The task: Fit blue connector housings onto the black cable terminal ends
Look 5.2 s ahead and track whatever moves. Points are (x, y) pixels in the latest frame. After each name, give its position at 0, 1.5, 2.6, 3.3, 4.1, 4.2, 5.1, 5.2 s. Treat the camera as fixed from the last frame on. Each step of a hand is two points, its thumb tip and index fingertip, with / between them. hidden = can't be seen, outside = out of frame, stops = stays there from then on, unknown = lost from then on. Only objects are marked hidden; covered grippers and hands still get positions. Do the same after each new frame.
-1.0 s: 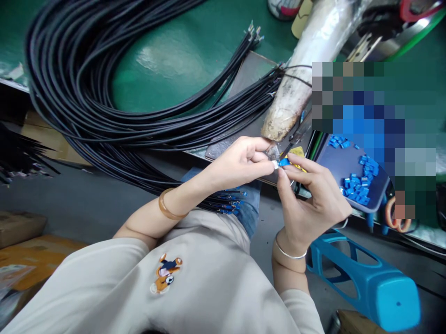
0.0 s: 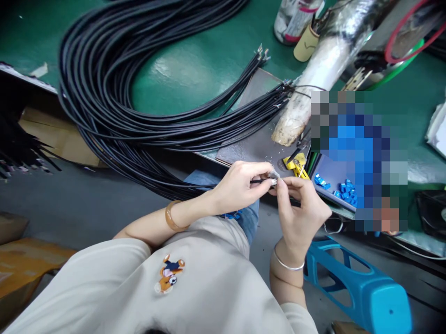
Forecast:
blue connector housing: hidden hidden hidden hidden hidden hidden (339, 194) (309, 188)
black cable with terminal ends: (256, 181) (268, 166) hidden hidden hidden hidden hidden hidden
black cable with terminal ends: hidden hidden (249, 149) (256, 201) (253, 170) (256, 171) (265, 172) (265, 172)
thin metal pick tool: hidden hidden (366, 187) (366, 172) (337, 180) (336, 180) (324, 180) (306, 177)
left hand: (273, 183)/(270, 187) (282, 169)/(272, 174) (244, 152)/(246, 152) (253, 208)/(255, 204) (264, 175)/(261, 177) (268, 177)/(262, 179) (281, 177)/(274, 178) (281, 179)/(273, 180)
right hand: (278, 183)/(279, 183) (283, 179)/(285, 178) (346, 203)/(345, 198) (351, 186)/(355, 190) (334, 181)/(339, 183) (333, 180)/(338, 182) (335, 190)/(348, 202) (312, 187)/(320, 195)

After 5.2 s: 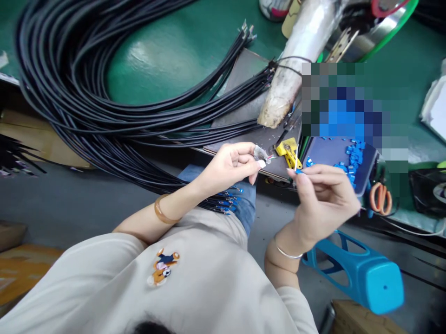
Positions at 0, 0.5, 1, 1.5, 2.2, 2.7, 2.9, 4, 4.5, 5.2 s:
blue connector housing: (298, 172) (283, 162) (280, 161) (277, 166) (282, 166) (297, 169) (284, 166) (273, 165) stops
black cable with terminal ends: (254, 159) (255, 162) (252, 159) (252, 159) (252, 167) (259, 179) (247, 160) (248, 164) (245, 165) (249, 167)
thin metal pick tool: (295, 161) (290, 153) (289, 153) (289, 157) (293, 157) (305, 156) (292, 158) (288, 156) stops
left hand: (270, 165)/(262, 167) (272, 171)/(261, 170) (269, 162)/(260, 165) (266, 162)/(260, 165) (264, 169)/(263, 171) (272, 191)/(264, 200) (265, 169)/(254, 169) (263, 171)/(254, 172) (260, 169)/(256, 172) (262, 172)/(256, 175)
right hand: (302, 170)/(310, 178) (288, 168)/(287, 170) (282, 169)/(284, 168) (280, 171)/(281, 172) (288, 173)/(290, 173) (302, 174)/(307, 177) (286, 173)/(291, 176) (280, 172)/(283, 175) (280, 172)/(283, 175) (276, 176)/(279, 176)

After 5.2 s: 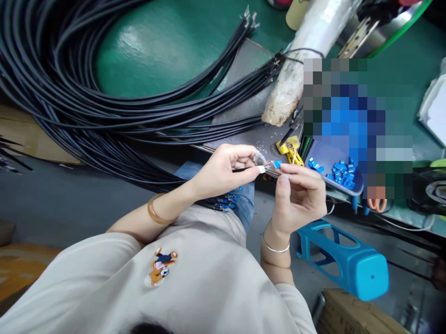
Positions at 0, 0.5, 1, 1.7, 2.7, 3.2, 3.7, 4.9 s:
blue connector housing: (277, 164) (275, 164) (273, 157) (283, 157) (275, 153) (277, 147) stops
black cable with terminal ends: (251, 166) (248, 173) (248, 161) (253, 159) (253, 156) (255, 150) (256, 148) (254, 153)
thin metal pick tool: (291, 157) (290, 155) (290, 150) hidden hidden (281, 155) stops
left hand: (265, 171)/(258, 175) (266, 177)/(260, 179) (266, 164)/(262, 170) (270, 163)/(262, 166) (272, 160)/(260, 171) (276, 151)/(269, 160) (281, 150)/(271, 159) (276, 154)/(267, 166)
right hand: (279, 175)/(283, 176) (287, 171)/(290, 174) (275, 167)/(278, 170) (287, 164)/(291, 169) (276, 163)/(278, 167) (275, 160)/(279, 161) (275, 159)/(278, 161) (276, 161)/(279, 165)

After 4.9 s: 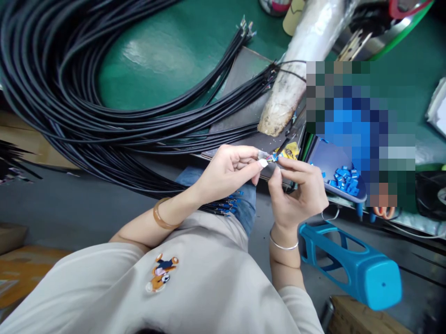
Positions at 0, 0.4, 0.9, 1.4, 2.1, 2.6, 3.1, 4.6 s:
blue connector housing: (275, 158) (274, 157) (275, 155) (270, 164) (274, 162) (281, 158) (277, 158) (275, 183)
black cable with terminal ends: (251, 162) (252, 164) (252, 161) (250, 165) (248, 170) (251, 166) (249, 166) (249, 180)
left hand: (273, 164)/(265, 175) (271, 166)/(267, 175) (274, 167)/(271, 171) (268, 167)/(260, 174) (265, 169)/(264, 174) (268, 164)/(268, 170) (266, 165)/(276, 163) (269, 183)/(263, 190)
right hand: (274, 170)/(277, 175) (275, 167)/(276, 171) (273, 167)/(275, 171) (276, 170)/(278, 173) (309, 176)/(322, 172) (276, 168)/(282, 168) (273, 169)/(276, 169) (284, 175)/(284, 178)

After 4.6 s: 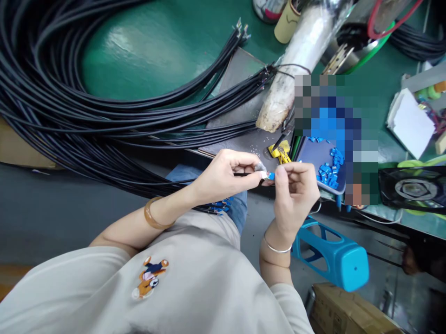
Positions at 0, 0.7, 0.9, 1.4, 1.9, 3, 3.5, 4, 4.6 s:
blue connector housing: (272, 176) (269, 175) (270, 172) (275, 158) (277, 154) (274, 158) (276, 153) (276, 160) (279, 172)
black cable with terminal ends: (247, 173) (247, 173) (248, 170) (255, 156) (254, 155) (251, 162) (253, 157) (249, 167) (245, 173)
left hand: (266, 176)/(260, 183) (261, 176)/(248, 181) (260, 173)/(249, 177) (267, 159)/(257, 166) (267, 154)/(259, 162) (265, 163)/(262, 167) (267, 160)/(265, 161) (265, 169)/(260, 169) (262, 176)/(256, 181)
right hand: (279, 168)/(279, 172) (273, 168)/(271, 172) (283, 166)/(282, 166) (276, 167)/(281, 169) (274, 164)/(276, 163) (273, 167)/(278, 165) (273, 164)/(278, 167) (274, 167)/(275, 166) (281, 175)/(285, 178)

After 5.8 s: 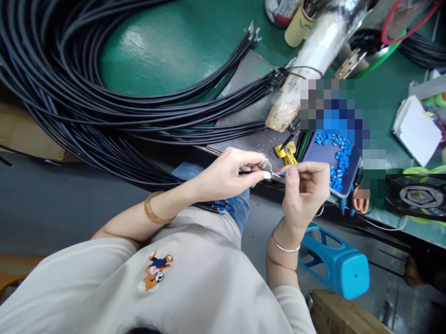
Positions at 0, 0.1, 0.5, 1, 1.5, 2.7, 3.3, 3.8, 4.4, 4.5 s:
blue connector housing: (283, 174) (283, 180) (284, 177) (285, 171) (282, 178) (279, 180) (276, 175) (275, 177) (277, 162) (277, 159)
black cable with terminal ends: (251, 172) (252, 175) (253, 173) (252, 172) (252, 174) (251, 176) (253, 175) (253, 174) (255, 158) (257, 156)
thin metal pick tool: hidden hidden hidden hidden hidden (290, 161) (292, 155) (294, 150) (278, 168) (277, 166)
left hand: (266, 176)/(260, 184) (267, 178)/(266, 182) (268, 175)/(258, 185) (269, 173)/(258, 182) (270, 177)/(257, 187) (269, 180)/(253, 192) (267, 178)/(252, 186) (264, 177)/(261, 186) (270, 163)/(253, 170) (271, 161)/(256, 169)
right hand: (288, 167)/(293, 171) (285, 167)/(290, 171) (285, 181)/(298, 165) (281, 178)/(288, 167) (283, 175)/(281, 174) (283, 176)/(277, 188) (281, 167)/(278, 185) (279, 168)/(276, 185) (279, 173)/(284, 172) (276, 171)/(280, 173)

